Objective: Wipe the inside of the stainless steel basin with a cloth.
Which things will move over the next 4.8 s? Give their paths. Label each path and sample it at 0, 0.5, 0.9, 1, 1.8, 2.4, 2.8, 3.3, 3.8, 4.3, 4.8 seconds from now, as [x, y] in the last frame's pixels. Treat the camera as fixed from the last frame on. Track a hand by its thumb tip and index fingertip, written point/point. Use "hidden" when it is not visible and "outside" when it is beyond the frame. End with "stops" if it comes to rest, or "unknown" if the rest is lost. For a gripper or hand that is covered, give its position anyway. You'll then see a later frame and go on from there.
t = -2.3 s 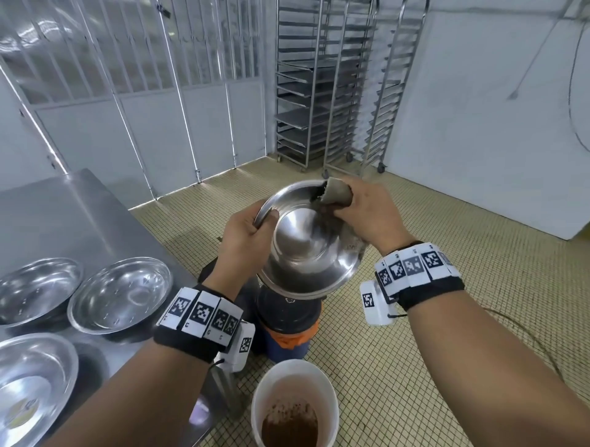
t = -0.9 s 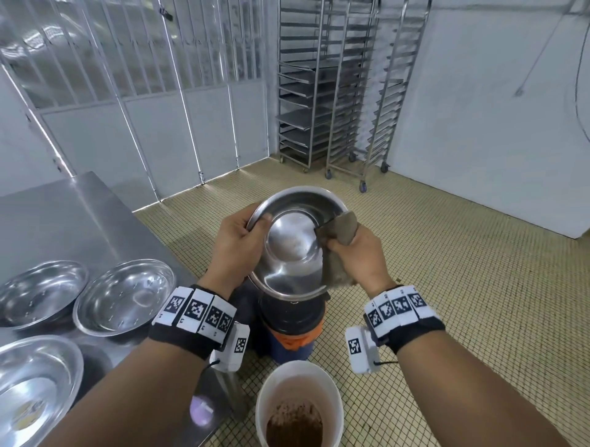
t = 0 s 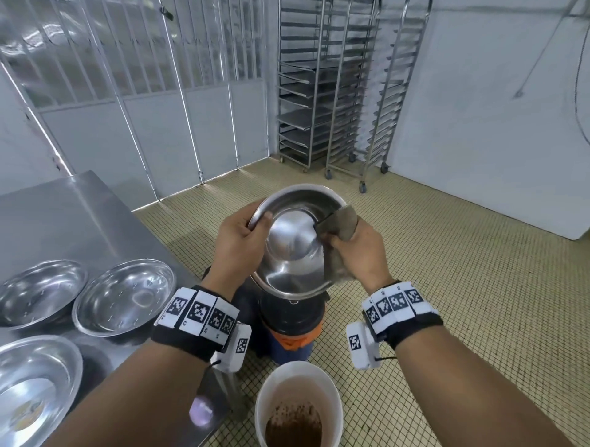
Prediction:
small steel basin: [297, 241] [294, 230] [299, 260] [300, 257] [300, 236] [298, 248] [301, 240] [301, 248] [298, 233] [280, 253] [274, 291]
grey-brown cloth: [336, 232] [337, 228] [330, 221] [327, 216] [338, 207] [328, 208] [338, 204] [333, 212] [342, 219] [316, 279] [300, 238]
left hand: [269, 213]/[279, 206] [259, 208]/[271, 203] [281, 231]/[291, 214] [279, 226]/[293, 220] [264, 211]/[275, 217] [274, 216]/[286, 223] [269, 215]/[279, 224] [272, 216]/[281, 206] [249, 202]/[248, 208] [259, 239]/[260, 237] [245, 252]/[248, 275]
right hand: [329, 234]/[340, 225] [324, 231]/[333, 228] [330, 235]/[328, 219] [329, 231]/[325, 215] [326, 216]/[344, 203] [329, 219]/[327, 200] [333, 217]/[341, 199] [328, 222]/[330, 210] [338, 223]/[342, 221] [320, 283]/[307, 256] [302, 245]/[306, 235]

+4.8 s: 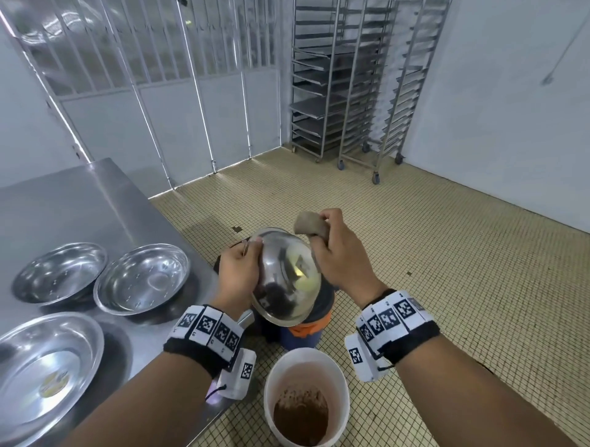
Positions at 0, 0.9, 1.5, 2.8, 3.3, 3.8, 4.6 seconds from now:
small steel basin: [285, 277] [286, 280] [291, 295] [293, 289] [295, 287] [309, 307] [302, 294]
grey-brown cloth: [312, 225] [314, 268] [312, 275] [335, 260] [345, 285] [341, 262] [335, 273]
left hand: [257, 238]/[259, 261] [263, 240]/[268, 262] [273, 257]/[276, 277] [279, 246]/[269, 272] [282, 245]/[274, 268] [294, 245]/[293, 268] [285, 241]/[269, 270]
right hand: [314, 232]/[318, 222] [315, 280]/[315, 266] [311, 283]/[311, 267] [310, 224]/[323, 228] [324, 253]/[320, 239] [308, 217]/[314, 212] [322, 238]/[326, 235]

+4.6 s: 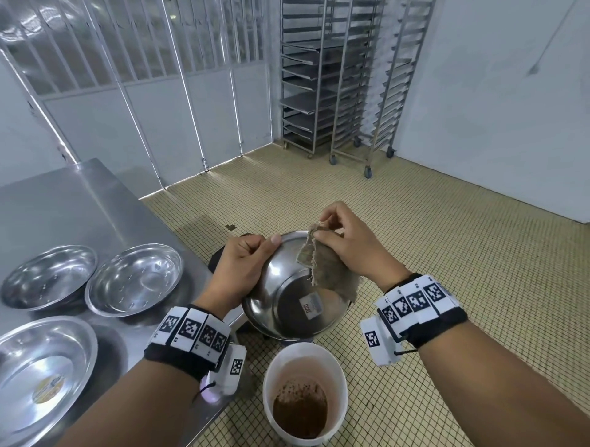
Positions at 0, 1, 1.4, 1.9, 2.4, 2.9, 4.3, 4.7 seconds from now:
small steel basin: [297, 288] [295, 272] [303, 263] [318, 264] [311, 253] [305, 233] [304, 248] [308, 262]
grey-brown cloth: [328, 265] [334, 265] [347, 262] [343, 246] [341, 238] [354, 243] [349, 244] [338, 245]
left hand: [278, 236]/[263, 265] [270, 222]/[264, 247] [269, 218]/[265, 247] [309, 213]/[301, 233] [292, 202]/[285, 225] [263, 195]/[264, 220] [270, 204]/[265, 234] [299, 212]/[286, 233]
right hand: [315, 231]/[318, 228] [331, 227]/[323, 243] [351, 227]/[336, 238] [335, 211]/[335, 224] [340, 203]/[334, 217] [355, 207]/[341, 221] [347, 210]/[337, 226] [332, 214]/[331, 230]

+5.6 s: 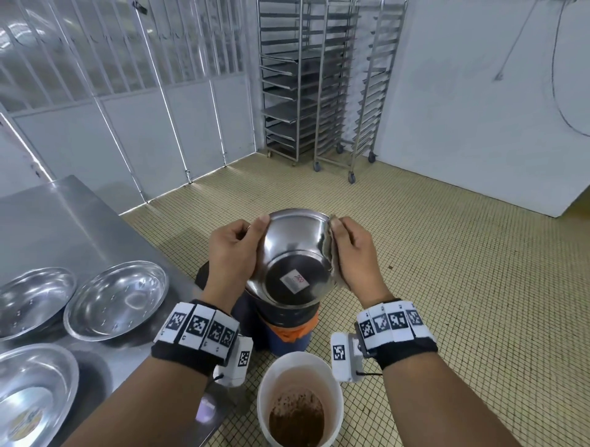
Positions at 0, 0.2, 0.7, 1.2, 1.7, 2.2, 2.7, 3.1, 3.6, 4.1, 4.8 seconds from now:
small steel basin: [293, 259] [296, 267] [300, 264] [299, 260] [300, 263] [300, 267] [302, 247] [298, 257] [297, 268] [296, 260] [291, 236]
grey-brown cloth: [334, 249] [316, 244] [339, 248] [341, 247] [330, 240] [325, 244] [340, 231] [326, 233] [313, 242] [321, 238] [339, 240]
left hand: [262, 214]/[252, 247] [280, 218]/[269, 244] [272, 221]/[271, 238] [271, 214]/[268, 237] [274, 215]/[270, 240] [279, 219]/[275, 238] [256, 210]/[255, 241] [272, 211]/[266, 239] [289, 222]/[280, 239] [276, 214]/[268, 240] [241, 198]/[247, 225]
right hand: [333, 218]/[327, 236] [314, 215]/[314, 225] [334, 219]/[327, 235] [339, 218]/[330, 236] [326, 211]/[322, 227] [319, 218]/[322, 237] [340, 201]/[336, 223] [320, 205]/[321, 224] [304, 218]/[309, 234] [317, 210]/[322, 230] [344, 209]/[337, 235]

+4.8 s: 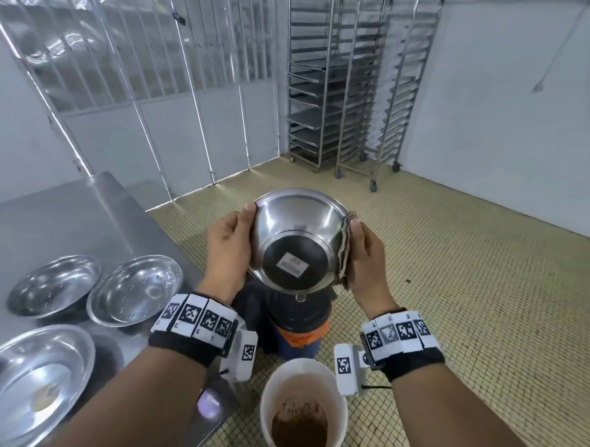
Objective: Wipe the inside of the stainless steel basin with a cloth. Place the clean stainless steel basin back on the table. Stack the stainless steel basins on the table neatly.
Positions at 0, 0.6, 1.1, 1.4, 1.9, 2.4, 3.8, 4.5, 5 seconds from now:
small steel basin: [298, 241] [271, 286] [222, 320] [140, 355] outside outside outside outside outside
grey-brown cloth: [346, 249] [295, 294] [271, 267] hidden hidden hidden outside [123, 331] [203, 336]
left hand: [252, 202]/[256, 228] [246, 281]/[249, 278] [165, 330]/[174, 305] [68, 360]/[78, 353] outside outside outside [78, 321]/[85, 316] [174, 325]/[180, 326]
right hand: [352, 218]/[344, 243] [292, 263]/[302, 283] [250, 268]/[259, 276] [174, 296]/[186, 306] [37, 327]/[48, 335] outside outside [92, 316]/[106, 307] [202, 316]/[198, 310]

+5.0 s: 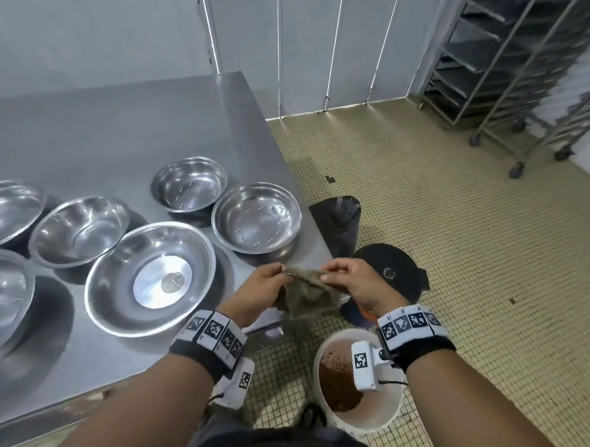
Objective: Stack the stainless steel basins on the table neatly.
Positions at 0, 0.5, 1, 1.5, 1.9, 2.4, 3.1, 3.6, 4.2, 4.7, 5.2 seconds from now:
grey-brown cloth: [307, 293] [305, 294] [304, 286] [300, 280] [305, 277] [312, 273] stops
large deep steel basin: [11, 300] [11, 300] [11, 300] [11, 300] [11, 300] [11, 300] [15, 316] [37, 322] [7, 326] stops
wide steel basin with yellow sticker: [150, 278] [150, 278] [150, 278] [150, 278] [150, 278] [150, 278] [150, 278] [150, 278] [152, 279] [168, 288] [48, 274]
left hand: [291, 278]/[297, 282] [284, 278]/[289, 279] [298, 301]/[293, 278] [288, 297]/[293, 288] [202, 259]/[204, 265] outside outside outside [111, 308]/[91, 295] [117, 324]/[104, 313] outside
right hand: [320, 280]/[317, 272] [319, 281]/[320, 268] [315, 290]/[312, 270] [311, 278]/[309, 271] [225, 245]/[235, 253] [18, 286]/[34, 288] [26, 296]/[21, 295] [37, 291]/[55, 283] [207, 271]/[206, 248] [223, 281]/[225, 267] [123, 250]/[122, 233]

